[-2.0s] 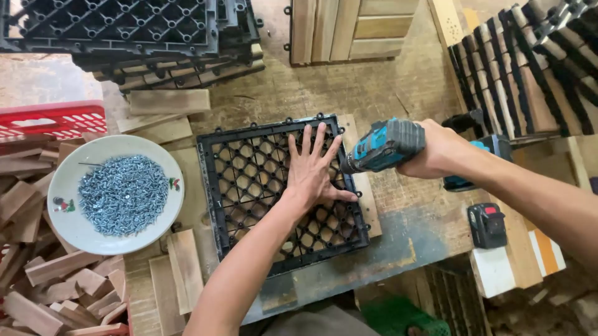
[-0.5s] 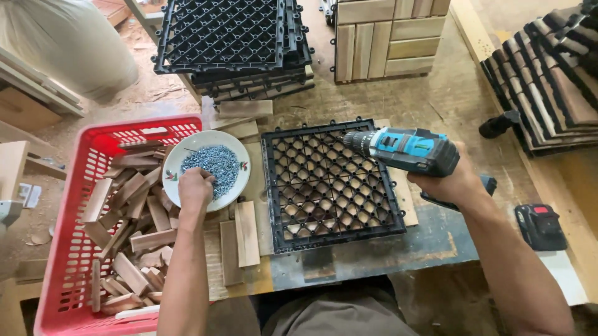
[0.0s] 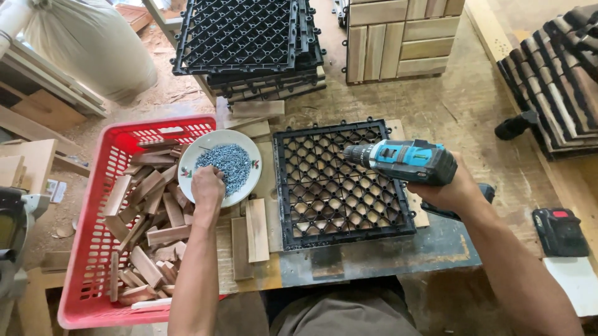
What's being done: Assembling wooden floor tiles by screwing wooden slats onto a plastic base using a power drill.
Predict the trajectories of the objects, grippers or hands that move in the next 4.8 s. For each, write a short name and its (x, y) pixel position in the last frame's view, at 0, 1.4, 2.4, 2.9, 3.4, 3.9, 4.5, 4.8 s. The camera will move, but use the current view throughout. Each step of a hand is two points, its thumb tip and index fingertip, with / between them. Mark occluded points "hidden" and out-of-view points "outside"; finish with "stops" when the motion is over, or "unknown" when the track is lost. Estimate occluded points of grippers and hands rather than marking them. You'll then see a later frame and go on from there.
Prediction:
blue and black cordless drill: (409, 161) (373, 193) (431, 126) (425, 118) (415, 113) (415, 115) (411, 115) (417, 126)
small silver screw: hidden hidden (364, 142) (385, 148) hidden hidden hidden hidden
left hand: (220, 175)/(220, 177) (259, 178)/(261, 180) (361, 135)/(368, 143) (379, 147)/(386, 149) (363, 148)/(364, 151) (358, 159)/(338, 131) (229, 166)/(227, 158) (213, 178)/(215, 178)
right hand: (403, 181)/(411, 170) (367, 211)/(374, 209) (428, 146)/(433, 134) (437, 143)/(441, 138) (436, 134)/(434, 136) (434, 135)/(433, 129) (430, 132)/(432, 129) (428, 147)/(434, 130)

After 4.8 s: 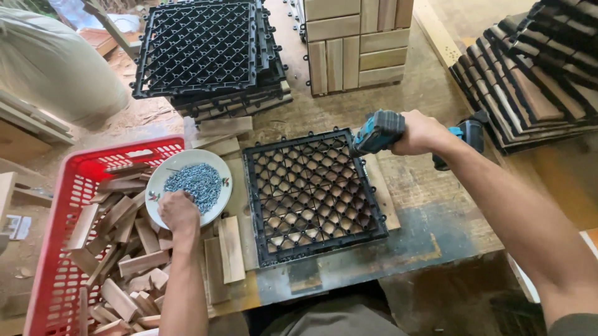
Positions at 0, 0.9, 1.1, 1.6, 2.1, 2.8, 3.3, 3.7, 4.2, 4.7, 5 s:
blue and black cordless drill: (378, 133) (337, 168) (336, 170) (333, 176) (338, 176) (344, 152) (340, 130) (329, 121) (322, 120) (324, 122) (318, 126)
small silver screw: hidden (277, 187) (279, 187) (285, 193) (289, 194) (304, 170) hidden hidden hidden hidden hidden
left hand: (187, 199)/(189, 199) (277, 191)/(274, 184) (278, 193)/(278, 183) (288, 194)/(288, 190) (291, 196)/(290, 193) (307, 172)/(306, 170) (320, 157)/(317, 153) (322, 160)/(315, 156) (318, 176)/(314, 155) (316, 177)/(310, 164) (318, 176)/(312, 160)
right hand: (390, 153)/(395, 136) (341, 191)/(342, 179) (339, 192)/(342, 181) (338, 194)/(340, 186) (342, 193)/(344, 186) (354, 172)/(361, 158) (353, 149)/(358, 138) (345, 135)/(348, 130) (336, 129)/(340, 123) (337, 134)/(340, 122) (330, 137)/(336, 126)

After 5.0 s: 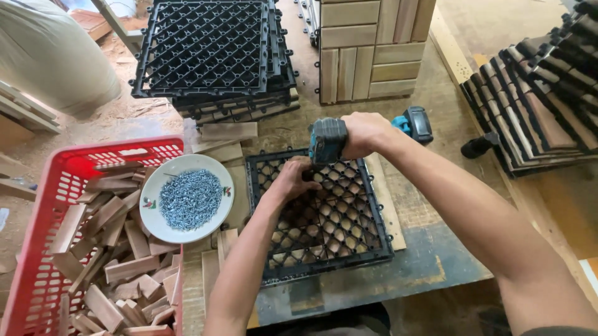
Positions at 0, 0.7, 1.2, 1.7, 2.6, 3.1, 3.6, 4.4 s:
blue and black cordless drill: (328, 141) (364, 171) (355, 186) (358, 218) (366, 227) (386, 173) (373, 161) (358, 165)
small silver screw: hidden hidden hidden (277, 213) (291, 216) (331, 198) (334, 191) hidden
left hand: (322, 189)/(316, 173) (188, 206)/(187, 205) (188, 199)/(180, 200) (268, 208)/(271, 204) (287, 210)/(294, 217) (334, 221)/(309, 171) (336, 225)/(316, 178) (335, 226)/(315, 178)
right hand: (341, 154)/(346, 141) (368, 197)/(370, 177) (363, 210)/(363, 196) (361, 240)/(364, 236) (364, 248)/(366, 242) (396, 201)/(398, 185) (386, 190)/(390, 174) (377, 181)/(379, 167)

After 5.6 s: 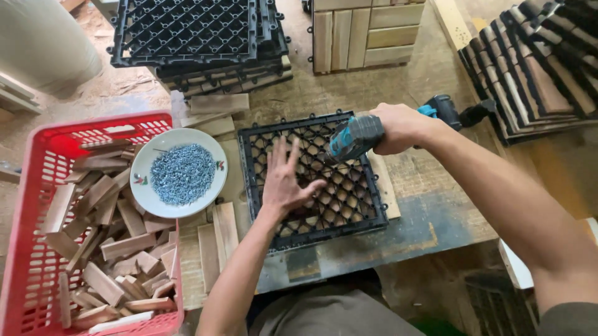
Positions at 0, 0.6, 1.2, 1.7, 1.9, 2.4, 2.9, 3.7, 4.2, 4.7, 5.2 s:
blue and black cordless drill: (356, 138) (378, 192) (373, 212) (367, 217) (366, 231) (363, 235) (365, 231) (354, 220) (352, 226) (327, 221) (318, 217)
small silver screw: hidden hidden hidden (252, 209) (276, 218) (283, 221) (278, 233) (273, 240) (275, 241) hidden hidden
left hand: (329, 183)/(299, 137) (179, 184)/(185, 186) (189, 182)/(187, 184) (246, 198)/(244, 197) (265, 212)/(268, 207) (274, 218)/(281, 218) (273, 227)/(274, 224) (264, 255)/(270, 246) (268, 251)/(267, 247) (264, 252)/(268, 246) (262, 254)/(266, 248)
right hand: (379, 150)/(377, 137) (377, 214)/(370, 190) (373, 233)/(369, 208) (366, 237)/(363, 215) (358, 246)/(360, 241) (356, 248)/(354, 244) (369, 247)/(366, 243) (363, 239)/(364, 234) (362, 248)/(365, 238) (342, 239)/(348, 229) (338, 229)/(343, 222)

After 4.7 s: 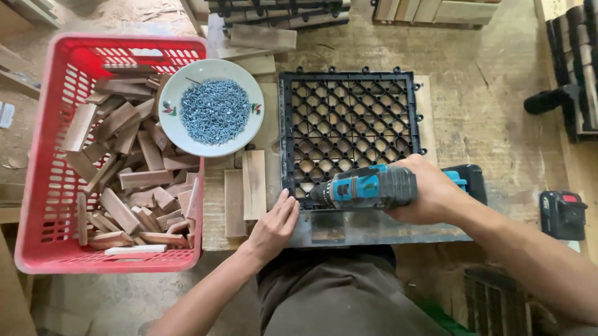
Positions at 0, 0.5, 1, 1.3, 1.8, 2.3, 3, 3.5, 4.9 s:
blue and black cordless drill: (371, 188) (363, 182) (339, 180) (335, 182) (337, 180) (338, 184) (392, 185) (415, 187) (432, 193)
left hand: (293, 209)/(297, 203) (291, 211)/(295, 205) (292, 209)/(296, 204) (292, 209)/(296, 204) (296, 209)/(295, 202) (292, 207)/(293, 206) (209, 118)/(212, 113) (208, 112)/(209, 111) (324, 143)/(328, 152)
right hand: (386, 208)/(393, 200) (384, 198)/(390, 191) (366, 197)/(361, 182) (365, 194)/(354, 185) (369, 186)/(354, 180) (370, 189)/(360, 187) (421, 202)/(416, 195) (443, 209)/(430, 193) (430, 209)/(442, 215)

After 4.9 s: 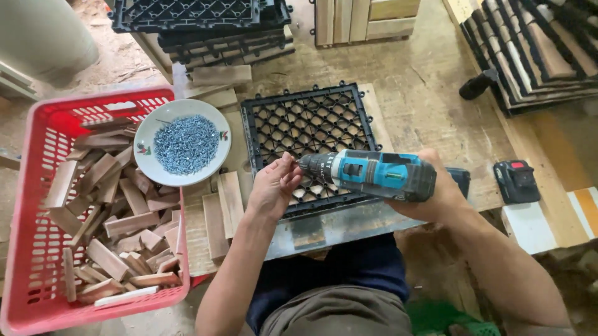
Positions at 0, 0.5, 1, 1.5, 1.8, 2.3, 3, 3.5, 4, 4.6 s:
blue and black cordless drill: (378, 175) (402, 176) (448, 166) (438, 154) (436, 152) (419, 150) (423, 157) (437, 135) (438, 141) (430, 135)
small silver screw: (294, 161) (318, 164) (374, 176) (379, 175) hidden hidden hidden hidden hidden hidden
left hand: (287, 153)/(293, 161) (312, 157)/(319, 166) (373, 173)/(383, 179) (375, 179)/(386, 183) (378, 181)/(389, 183) (355, 190)/(347, 161) (355, 187)/(349, 155) (186, 151)/(185, 153) (184, 145)/(184, 147) (276, 138)/(274, 133)
right hand: (379, 189)/(390, 191) (403, 186)/(415, 190) (449, 188)/(458, 180) (445, 174)/(455, 166) (448, 172)/(456, 166) (439, 168)/(445, 159) (448, 173)/(444, 156) (444, 164)/(436, 132) (441, 164)/(429, 146) (424, 154)/(426, 143)

